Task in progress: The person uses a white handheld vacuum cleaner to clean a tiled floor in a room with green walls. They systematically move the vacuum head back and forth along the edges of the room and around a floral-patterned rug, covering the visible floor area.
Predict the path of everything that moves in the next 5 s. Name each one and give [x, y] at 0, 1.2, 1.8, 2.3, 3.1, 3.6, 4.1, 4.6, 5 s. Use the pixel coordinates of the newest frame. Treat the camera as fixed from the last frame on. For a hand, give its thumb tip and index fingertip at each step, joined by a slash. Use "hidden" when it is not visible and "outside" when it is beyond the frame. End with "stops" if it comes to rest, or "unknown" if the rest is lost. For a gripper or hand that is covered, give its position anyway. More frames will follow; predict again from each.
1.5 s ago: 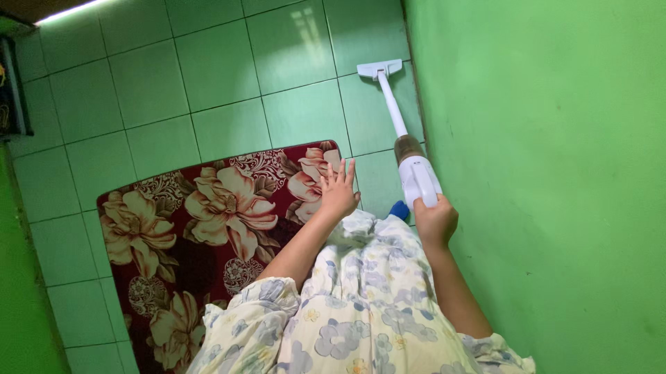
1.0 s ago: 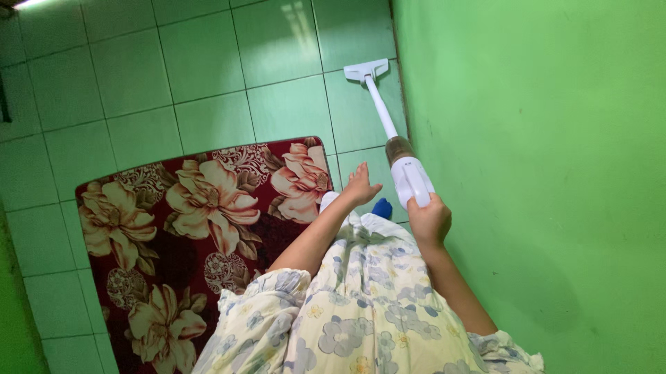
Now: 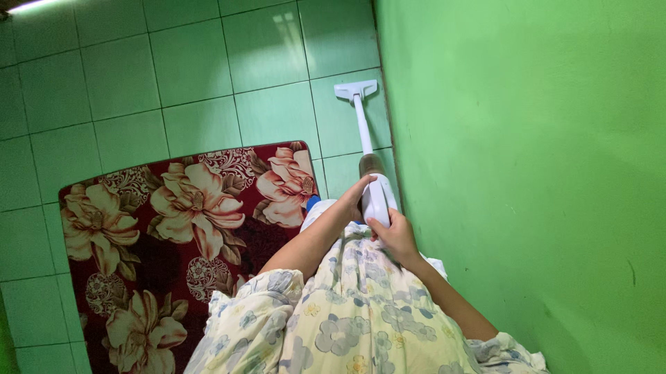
white handheld stick vacuum cleaner: [369, 163] [368, 164] [369, 164] [370, 156] [370, 141] [370, 129] [369, 108] [358, 62] [352, 31]
left hand: [374, 177]/[384, 191] [372, 178]/[381, 188] [374, 177]/[382, 188] [375, 172]/[383, 185] [373, 160]/[384, 175] [376, 151]/[384, 165] [359, 130]/[373, 151] [294, 109]/[275, 112] [282, 101]/[256, 95]
right hand: [369, 219]/[372, 218] [368, 216]/[373, 220] [369, 215]/[375, 220] [371, 208]/[374, 211] [372, 197]/[375, 199] [374, 181]/[376, 185] [371, 157]/[373, 161] [357, 116]/[361, 127] [353, 83]/[356, 93]

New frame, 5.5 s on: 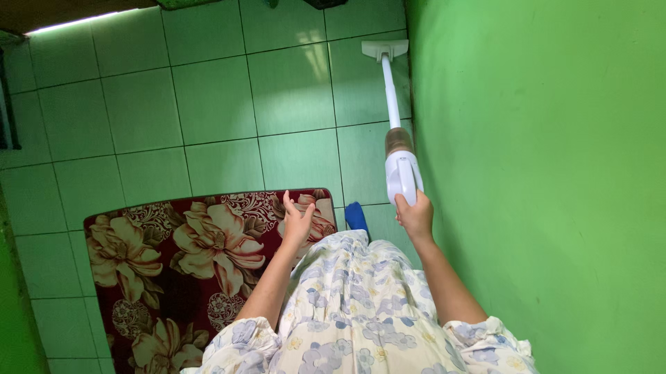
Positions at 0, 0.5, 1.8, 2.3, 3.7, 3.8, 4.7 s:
white handheld stick vacuum cleaner: [398, 138] [400, 114] [402, 115] [402, 173] [425, 325] [424, 323] [418, 260]
left hand: [313, 205]/[285, 191] [314, 206]/[287, 191] [325, 253]/[307, 231] [331, 285]/[315, 261] [351, 322]/[338, 296] [352, 321]/[339, 296] [338, 301]/[324, 278]
right hand: [397, 195]/[399, 200] [402, 166]/[401, 171] [402, 149]/[408, 155] [407, 214]/[409, 215] outside outside [428, 320]/[432, 320]

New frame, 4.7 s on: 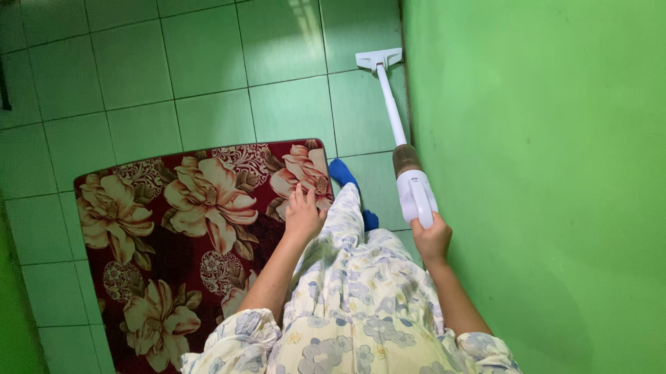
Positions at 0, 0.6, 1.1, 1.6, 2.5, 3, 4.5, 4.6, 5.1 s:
white handheld stick vacuum cleaner: [405, 156] [391, 78] [382, 27] [380, 3] [387, 87] [383, 170] [366, 187] [359, 175] [326, 117]
left hand: [325, 210]/[310, 188] [307, 170]/[290, 148] [287, 150]/[269, 129] [282, 153]/[264, 135] [304, 189]/[287, 169] [317, 247]/[302, 224] [307, 244]/[292, 222] [299, 237]/[285, 214] [245, 194]/[231, 172]
right hand: [417, 217]/[421, 219] [403, 137]/[408, 139] [392, 82]/[399, 84] [389, 56]/[395, 58] [398, 138]/[404, 140] [396, 224]/[401, 225] [379, 243]/[385, 242] [372, 231]/[380, 231] [339, 171]/[346, 174]

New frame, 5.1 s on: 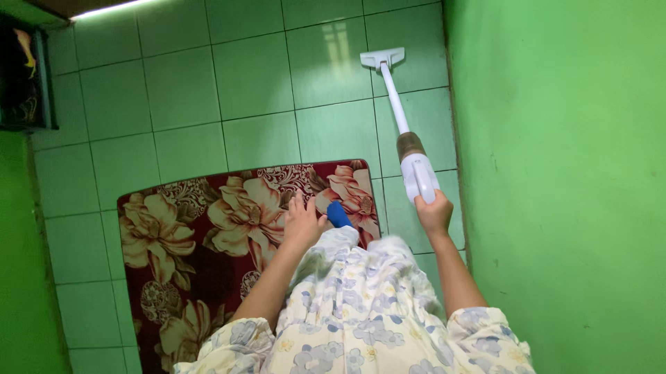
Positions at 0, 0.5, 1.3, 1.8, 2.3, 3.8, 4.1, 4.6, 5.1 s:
white handheld stick vacuum cleaner: [408, 142] [394, 93] [389, 41] [388, 46] [374, 131] [347, 156] [340, 113] [332, 61] [324, 40]
left hand: [326, 217]/[311, 195] [308, 195]/[295, 176] [304, 165]/[289, 149] [303, 175]/[288, 159] [299, 214]/[285, 194] [284, 217]/[272, 195] [280, 193]/[270, 172] [278, 171]/[267, 151] [272, 172]/[260, 153]
right hand: [420, 195]/[427, 197] [402, 144]/[408, 147] [394, 94]/[395, 94] [391, 87]/[394, 97] [382, 178]/[386, 183] [356, 208]/[360, 212] [348, 162]/[353, 168] [339, 107]/[342, 114] [327, 81]/[332, 89]

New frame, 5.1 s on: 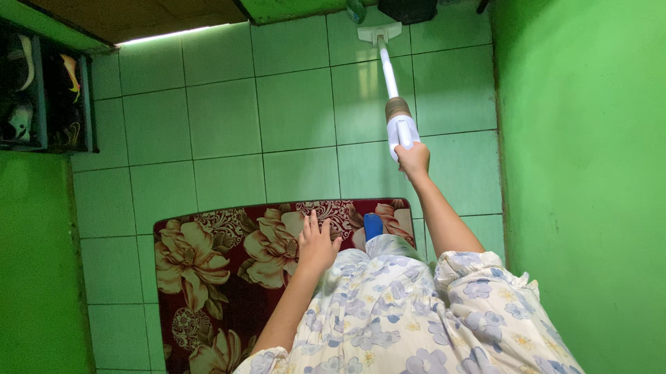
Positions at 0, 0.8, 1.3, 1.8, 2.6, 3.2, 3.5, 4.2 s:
white handheld stick vacuum cleaner: [396, 107] [387, 176] [373, 267] [363, 304] [346, 250] [329, 190] [325, 163] [308, 104]
left hand: [339, 239]/[326, 218] [315, 276]/[303, 254] [306, 325]/[294, 301] [302, 337]/[291, 313] [283, 314]/[271, 292] [264, 280]/[254, 258] [259, 266]/[248, 246] [252, 245]/[241, 226]
right hand: [397, 147]/[400, 154] [394, 219]/[396, 224] [381, 321]/[383, 322] [372, 367]/[378, 361] [355, 303]/[361, 304] [337, 237]/[341, 240] [331, 208]/[337, 210] [311, 143]/[315, 150]

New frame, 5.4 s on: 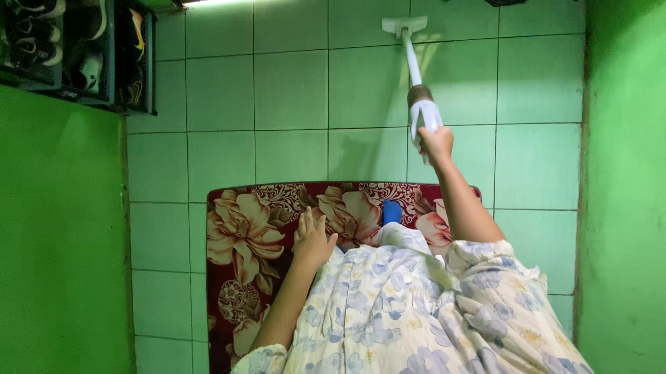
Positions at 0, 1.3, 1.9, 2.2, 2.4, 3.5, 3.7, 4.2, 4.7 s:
white handheld stick vacuum cleaner: [419, 95] [394, 307] [386, 289] [383, 255] [377, 231] [376, 124] [377, 107] [376, 71] [373, 59]
left hand: [335, 236]/[321, 214] [334, 287]/[329, 262] [324, 284]/[319, 259] [313, 283]/[306, 258] [306, 276]/[299, 252] [290, 209]/[280, 188] [290, 201]/[279, 181] [285, 195]/[274, 176] [276, 202]/[263, 184]
right hand: [421, 130]/[423, 138] outside [389, 354]/[394, 348] [386, 312]/[389, 311] [381, 284]/[383, 285] [381, 171]/[383, 174] [381, 154]/[382, 158] [379, 113]/[382, 118] [375, 97]/[378, 102]

